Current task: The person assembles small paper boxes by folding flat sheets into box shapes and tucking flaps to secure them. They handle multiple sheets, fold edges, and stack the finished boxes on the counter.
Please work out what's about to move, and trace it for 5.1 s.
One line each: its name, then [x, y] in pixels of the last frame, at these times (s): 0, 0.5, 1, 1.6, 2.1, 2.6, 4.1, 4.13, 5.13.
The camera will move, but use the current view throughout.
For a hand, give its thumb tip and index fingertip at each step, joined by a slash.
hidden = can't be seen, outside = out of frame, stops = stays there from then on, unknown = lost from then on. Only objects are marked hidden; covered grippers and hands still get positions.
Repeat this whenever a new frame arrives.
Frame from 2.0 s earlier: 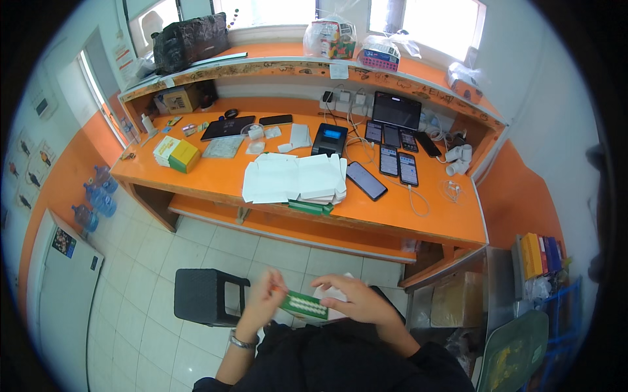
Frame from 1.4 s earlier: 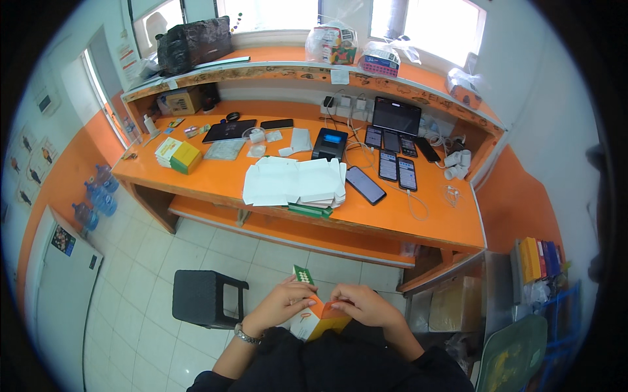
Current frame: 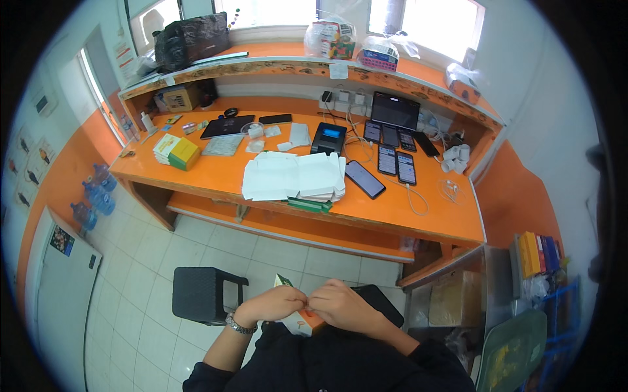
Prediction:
printed paper box with yellow, green and orange sides: [301, 316] [301, 316] [303, 318] [317, 292] [314, 279] [307, 266] [177, 148] [178, 149] [191, 120]
left hand: [301, 305]/[304, 308] [300, 303]/[308, 305] [300, 305]/[306, 306] [298, 302]/[294, 303] [308, 279]/[309, 272] [303, 269]/[302, 263] [175, 172]/[185, 167] [178, 171]/[186, 166] [200, 139]/[210, 138]
right hand: [314, 310]/[314, 309] [318, 310]/[317, 308] [315, 311]/[314, 309] [339, 285]/[340, 272] [325, 274]/[326, 273] [314, 266]/[316, 261] [230, 168]/[231, 164] [229, 168]/[233, 164] [213, 139]/[229, 133]

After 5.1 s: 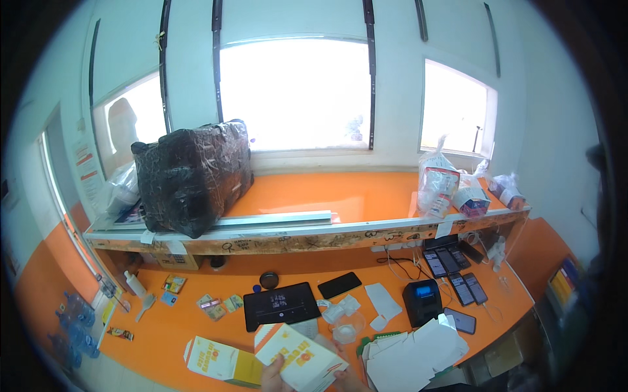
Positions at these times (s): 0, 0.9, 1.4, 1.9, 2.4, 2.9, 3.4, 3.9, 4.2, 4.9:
printed paper box with yellow, green and orange sides: [299, 359] [227, 356] [229, 360] [233, 361] [256, 372] stops
printed paper box with yellow, green and orange sides: [414, 357] [414, 357] [414, 357] [417, 356] [433, 351] [456, 351] [427, 362] [419, 367] [428, 362] [432, 360]
left hand: [278, 353]/[287, 344] [227, 359]/[226, 346] [247, 363]/[243, 344] [245, 358]/[237, 342] [339, 381]/[333, 361] [439, 384]/[429, 370] [410, 382]/[405, 386] [415, 387]/[417, 382] [424, 386]/[424, 382] [392, 385]/[391, 381]
right hand: [334, 367]/[328, 340] [247, 375]/[250, 350] [248, 372]/[251, 350] [368, 385]/[384, 373] [427, 369]/[426, 366] [431, 391]/[450, 370] [434, 380]/[440, 374] [432, 382]/[437, 379] [437, 382]/[444, 380] [458, 354]/[470, 330]

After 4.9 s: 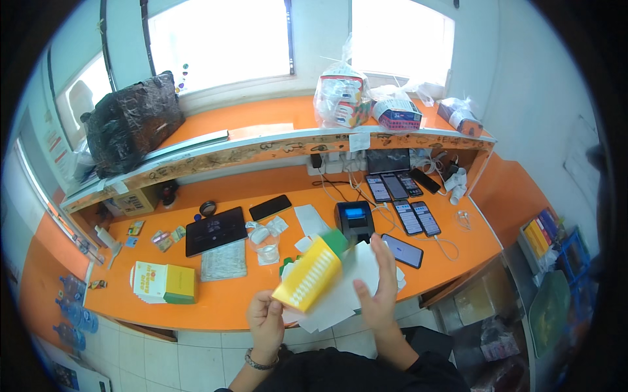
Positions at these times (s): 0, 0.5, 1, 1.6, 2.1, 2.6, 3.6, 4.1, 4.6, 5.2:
printed paper box with yellow, green and orange sides: [314, 279] [304, 302] [313, 317] [321, 327] [333, 286] [312, 288] [279, 298] [266, 287] [287, 292] [305, 298]
left hand: [273, 302]/[276, 298] [293, 311]/[275, 283] [313, 318]/[311, 308] [320, 331]/[320, 318] [300, 305]/[286, 304] [327, 314]/[318, 293] [311, 304]/[304, 295] [307, 301]/[303, 296] [317, 308]/[314, 302] [294, 299]/[292, 292]
right hand: [350, 279]/[366, 251] [345, 315]/[343, 310] [335, 328]/[336, 327] [331, 324]/[330, 319] [358, 306]/[370, 291] [339, 290]/[338, 286] [317, 300]/[319, 295] [311, 308]/[320, 288] [312, 305]/[317, 300] [330, 290]/[332, 289]

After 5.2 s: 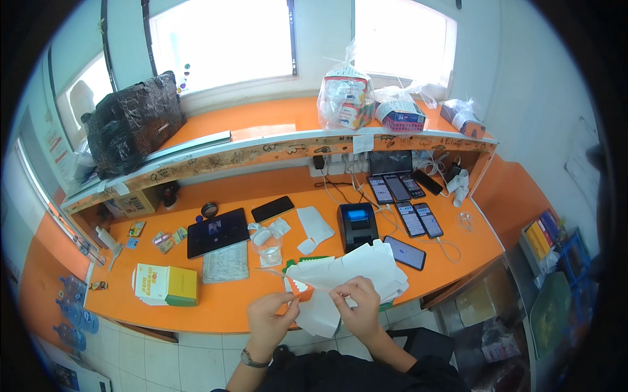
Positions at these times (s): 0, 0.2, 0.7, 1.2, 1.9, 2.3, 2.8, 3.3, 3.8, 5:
printed paper box with yellow, green and orange sides: [309, 302] [308, 306] [300, 301] [295, 286] [285, 298] [276, 305] [290, 293] [309, 299] [309, 309] [315, 314]
left hand: [298, 302]/[295, 295] [305, 299]/[303, 296] [308, 305]/[307, 299] [313, 309]/[308, 289] [314, 320]/[308, 293] [313, 320]/[304, 296] [285, 314]/[295, 301] [252, 295]/[257, 274] [301, 309]/[294, 305] [298, 305]/[298, 299]
right hand: [333, 293]/[336, 292] [322, 297]/[325, 297] [315, 303]/[321, 307] [313, 302]/[319, 303] [317, 303]/[322, 304] [310, 305]/[313, 300] [308, 323]/[305, 312] [333, 301]/[333, 293] [319, 319]/[322, 318] [322, 318]/[321, 296]

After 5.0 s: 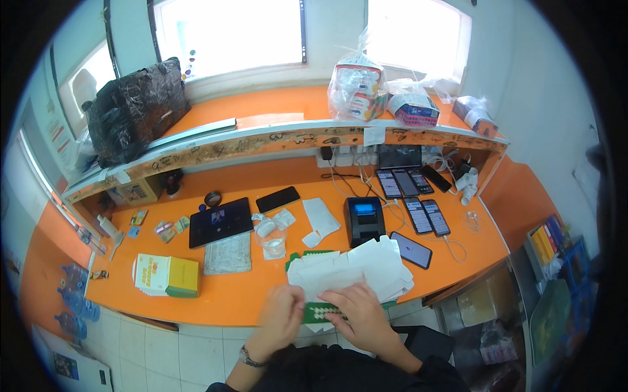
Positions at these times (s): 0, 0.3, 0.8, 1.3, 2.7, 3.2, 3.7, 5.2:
printed paper box with yellow, green and orange sides: [319, 313] [292, 321] [322, 336] [317, 338] [282, 293] [175, 272] [157, 256] [169, 276]
left hand: [301, 303]/[302, 297] [240, 273]/[252, 278] [320, 329]/[319, 324] [321, 330]/[324, 329] [224, 290]/[246, 266] [183, 282]/[192, 266] [158, 254]/[173, 248] [165, 284]/[170, 281]
right hand: [325, 317]/[326, 295] [333, 325]/[331, 315] [338, 324]/[335, 318] [334, 332]/[336, 329] [349, 269]/[333, 264] [212, 263]/[217, 254] [176, 268]/[200, 241] [183, 262]/[195, 263]

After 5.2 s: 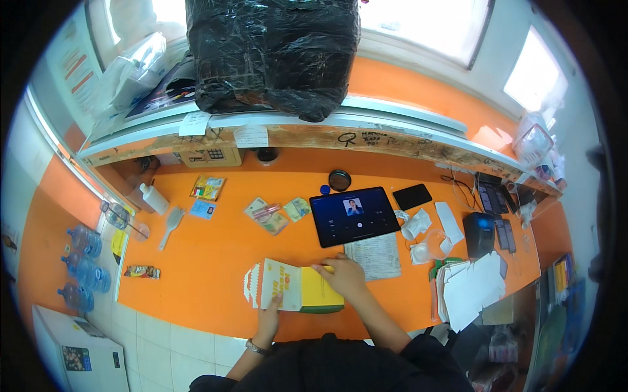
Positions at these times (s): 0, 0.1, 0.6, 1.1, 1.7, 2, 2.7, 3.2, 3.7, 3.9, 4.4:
printed paper box with yellow, green and orange sides: [299, 288] [303, 288] [308, 289] [297, 293] [287, 289] [284, 285] [283, 290] [304, 300] stops
stack of nested yellow and green paper boxes: [256, 287] [256, 287] [261, 288] [260, 276] [256, 273] [256, 268] [267, 280] [317, 304] hidden hidden hidden
flat white-backed paper box sheet: [473, 289] [473, 289] [473, 289] [473, 289] [473, 289] [473, 289] [470, 285] [476, 284] [491, 289] [479, 281] [479, 280]
left hand: [281, 295]/[279, 286] [277, 292]/[278, 283] [296, 290]/[290, 276] [281, 289]/[279, 282] [304, 310]/[300, 295] [316, 291]/[310, 274] [289, 281]/[282, 263] [423, 311]/[432, 292] [460, 312]/[474, 280] [449, 307]/[449, 286] [448, 309]/[448, 286]
right hand: [316, 267]/[324, 265] [321, 263]/[328, 265] [328, 261]/[336, 271] [316, 301]/[320, 275] [297, 315]/[299, 282] [310, 315]/[307, 290] [430, 307]/[442, 299] [446, 296]/[446, 294] [479, 310]/[484, 292] [448, 326]/[460, 295] [455, 317]/[458, 299]

